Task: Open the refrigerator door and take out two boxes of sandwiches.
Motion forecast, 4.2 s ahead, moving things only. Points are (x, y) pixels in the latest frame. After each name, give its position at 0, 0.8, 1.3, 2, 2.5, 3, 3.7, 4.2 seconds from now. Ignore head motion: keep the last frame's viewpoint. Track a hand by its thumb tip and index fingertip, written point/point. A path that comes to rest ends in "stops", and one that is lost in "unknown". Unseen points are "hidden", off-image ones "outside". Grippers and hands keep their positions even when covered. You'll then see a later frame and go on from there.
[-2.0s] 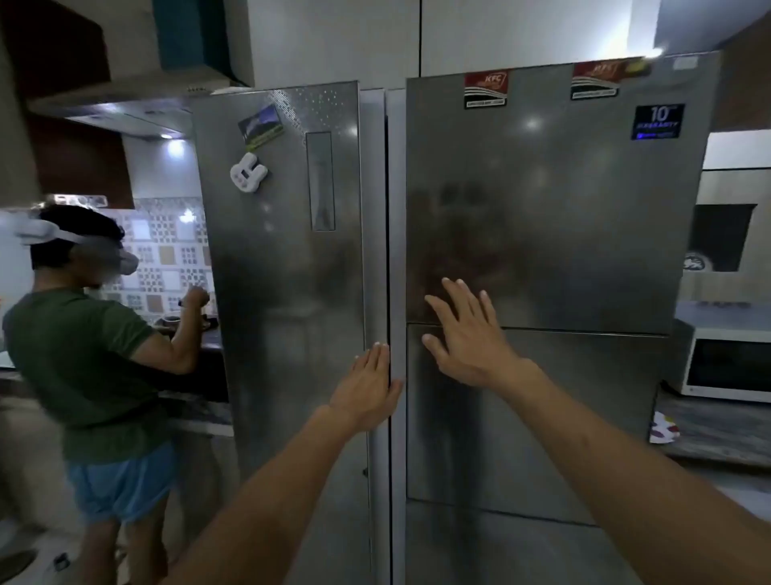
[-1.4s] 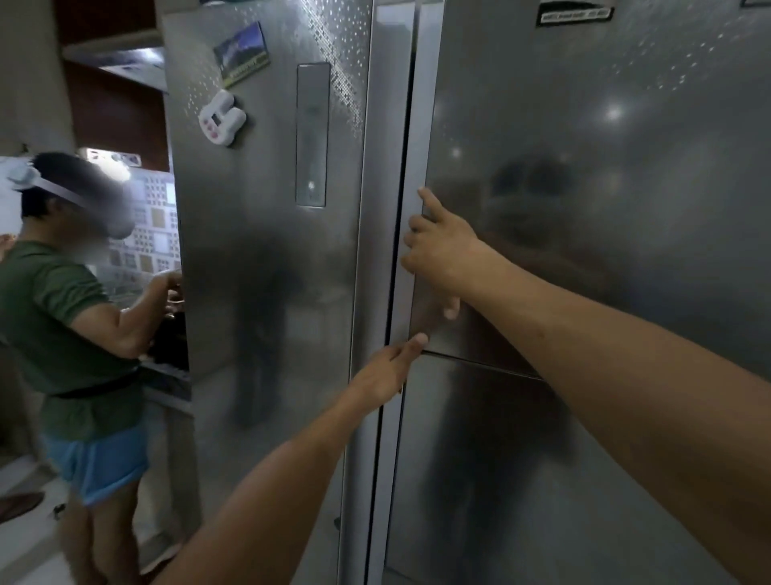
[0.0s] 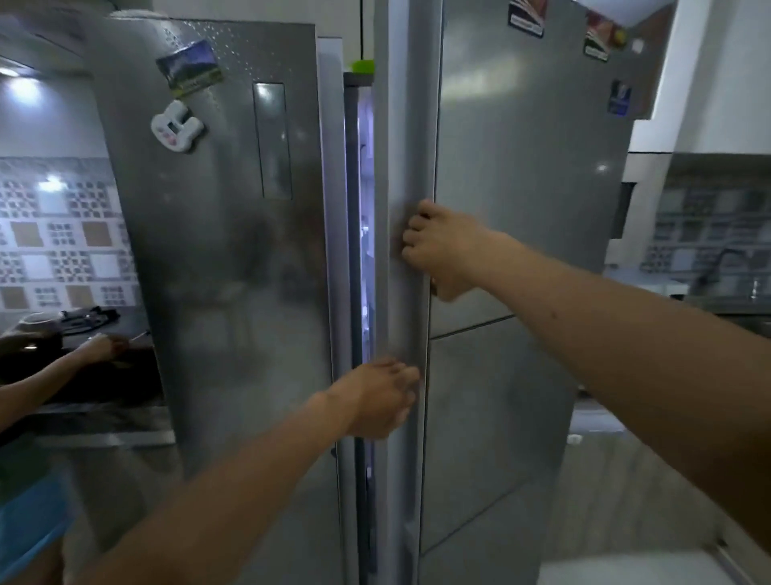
steel refrigerator door with bottle racks: (500, 320) (577, 370) (686, 383) (696, 398) (711, 396) (727, 398) stops
left hand: (409, 409)/(402, 398) (603, 504)/(629, 491) unknown
right hand: (435, 282)/(422, 254) (730, 305)/outside outside outside outside (683, 265)/(691, 248) (480, 333)/(486, 332) (469, 323)/(479, 322)

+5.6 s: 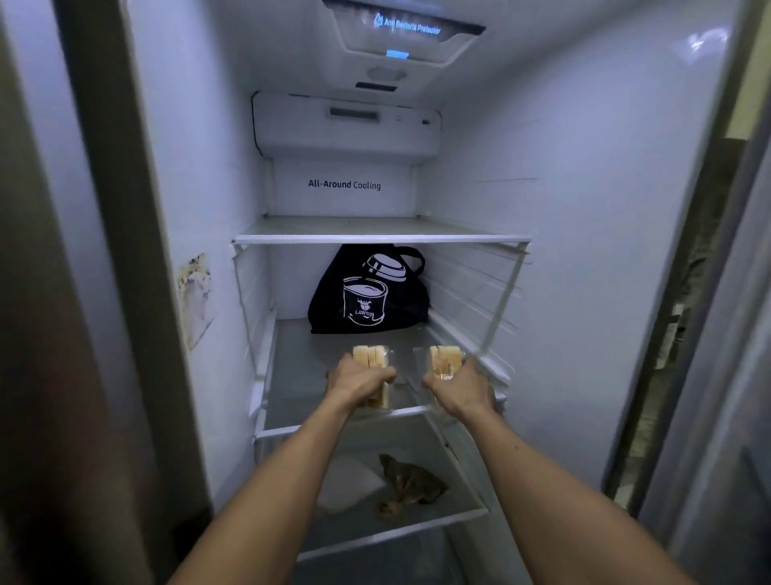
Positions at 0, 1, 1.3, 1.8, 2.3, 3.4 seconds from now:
sandwich in clear plastic box: (372, 372) outside outside hidden hidden outside
sandwich in clear plastic box: (446, 368) outside outside hidden hidden hidden
left hand: (396, 373)/(371, 367) outside outside unknown
right hand: (422, 374)/(458, 366) outside unknown

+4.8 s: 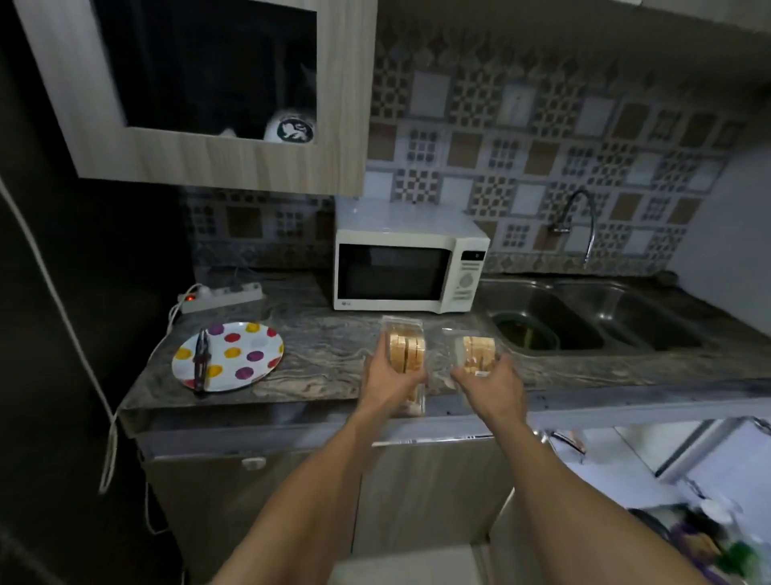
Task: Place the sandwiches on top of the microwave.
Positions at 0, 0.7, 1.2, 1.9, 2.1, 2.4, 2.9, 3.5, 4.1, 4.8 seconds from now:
sandwich in clear plastic box: (405, 361) (400, 215) (407, 206) (402, 207) (401, 206) (402, 206) (405, 204) hidden hidden hidden
sandwich in clear plastic box: (476, 359) (445, 221) (443, 206) (430, 209) (430, 209) (429, 208) (433, 205) hidden hidden hidden
left hand: (432, 375)/(395, 328) (415, 222)/(400, 207) (422, 210)/(403, 206) (404, 207)/(400, 210) (403, 205)/(399, 209) (400, 198)/(379, 203) (357, 231)/(334, 218) (119, 330)/(51, 299) unknown
right hand: (451, 367)/(489, 360) (430, 225)/(454, 220) (426, 210)/(452, 207) (424, 202)/(429, 215) (425, 204)/(430, 213) (426, 200)/(435, 211) (399, 215)/(407, 209) (173, 292)/(172, 280) unknown

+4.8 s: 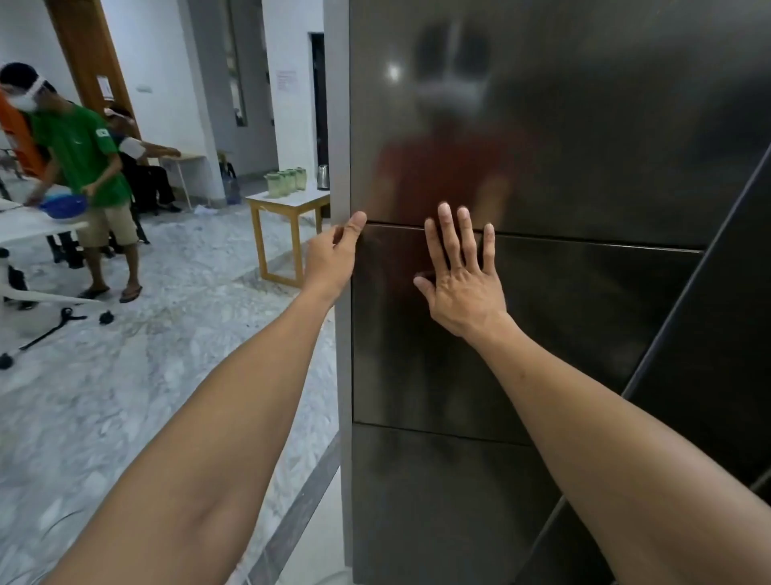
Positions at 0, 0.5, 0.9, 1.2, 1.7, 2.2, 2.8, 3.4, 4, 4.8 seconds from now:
steel refrigerator door with bottle racks: (506, 259) (471, 235) (483, 194) (511, 195) (553, 199) (584, 201) (607, 204) (615, 209) (602, 205) (596, 224)
left hand: (360, 211)/(359, 248) (381, 191)/(386, 212) (414, 177)/(420, 194) (444, 175)/(450, 195) (491, 169)/(496, 192) (533, 168)/(539, 198) (570, 175)/(570, 199) (582, 181)/(593, 186) (555, 222)/(584, 197) (604, 443)/(665, 458)
right hand: (419, 274)/(437, 218) (421, 249)/(436, 200) (441, 227)/(455, 188) (462, 218)/(477, 181) (500, 214)/(515, 178) (537, 216)/(553, 182) (563, 216)/(580, 183) (575, 218)/(593, 185) (563, 255)/(581, 219) (609, 566)/outside

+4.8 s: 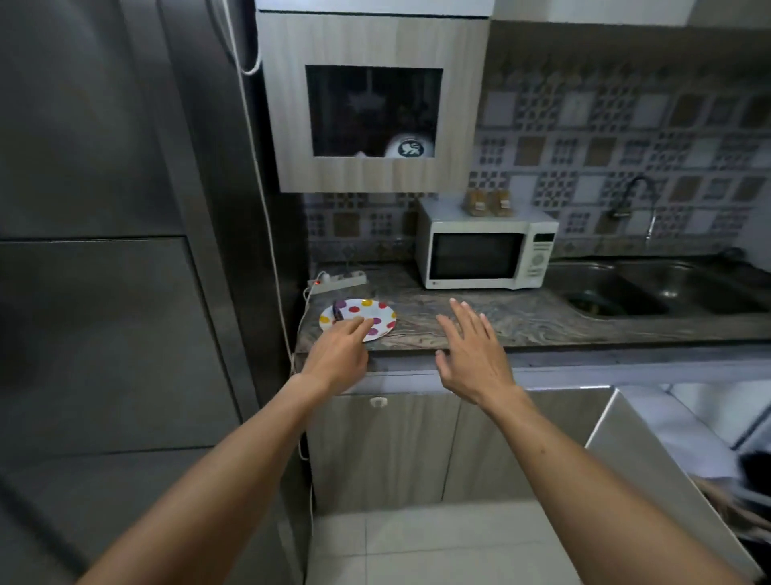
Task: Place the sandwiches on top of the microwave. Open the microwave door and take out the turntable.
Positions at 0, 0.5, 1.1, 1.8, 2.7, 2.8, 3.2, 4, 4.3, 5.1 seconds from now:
white microwave door with dark window: (476, 256) (476, 256) (476, 256) (476, 256) (476, 256) (476, 256) (473, 254) (480, 254) (482, 256) (481, 272)
left hand: (359, 347)/(370, 319) (453, 317)/(449, 301) (494, 274)/(487, 267) (526, 246)/(517, 248) (534, 237)/(528, 250) (535, 240)/(522, 252) (534, 240)/(524, 253) (506, 237)/(504, 215) (509, 240)/(506, 219) (500, 237)/(493, 235)
right hand: (440, 352)/(442, 315) (502, 326)/(510, 301) (532, 270)/(542, 254) (541, 235)/(543, 222) (529, 226)/(526, 214) (530, 226)/(526, 215) (529, 227)/(526, 215) (530, 230)/(525, 216) (535, 231)/(529, 217) (529, 254)/(518, 239)

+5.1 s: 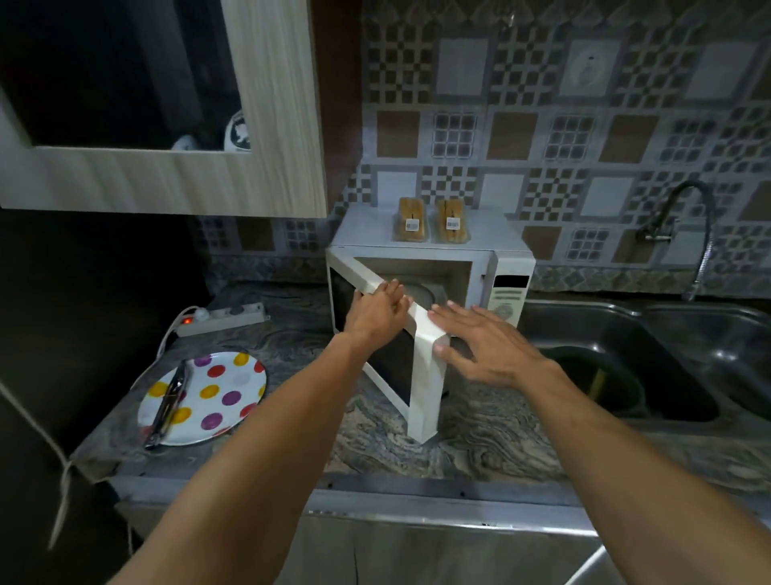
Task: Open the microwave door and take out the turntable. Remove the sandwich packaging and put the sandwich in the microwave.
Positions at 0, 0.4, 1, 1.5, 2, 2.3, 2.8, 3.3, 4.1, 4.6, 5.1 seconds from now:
sandwich in clear plastic box: (452, 220) (452, 220) (452, 220) (452, 220) (452, 220) (452, 220) (452, 220) (452, 220) (452, 220) (454, 220) (462, 237)
white microwave door with dark window: (385, 344) (330, 360) (313, 360) (306, 319) stops
left hand: (406, 295)/(403, 287) (325, 312)/(328, 295) (307, 302)/(303, 302) (386, 312)/(381, 304) (381, 299)/(368, 303) (372, 295)/(359, 299) (370, 294)/(363, 296) (384, 295)/(378, 297) (415, 212)/(394, 194) (433, 209)/(415, 196) (421, 230)/(407, 215)
right hand: (436, 344)/(431, 306) (339, 375)/(324, 336) (341, 351)/(329, 316) (421, 338)/(427, 317) (431, 302)/(444, 295) (434, 299)/(445, 295) (436, 293)/(442, 285) (436, 294)/(437, 299) (441, 214)/(468, 202) (440, 212)/(461, 196) (447, 234)/(468, 214)

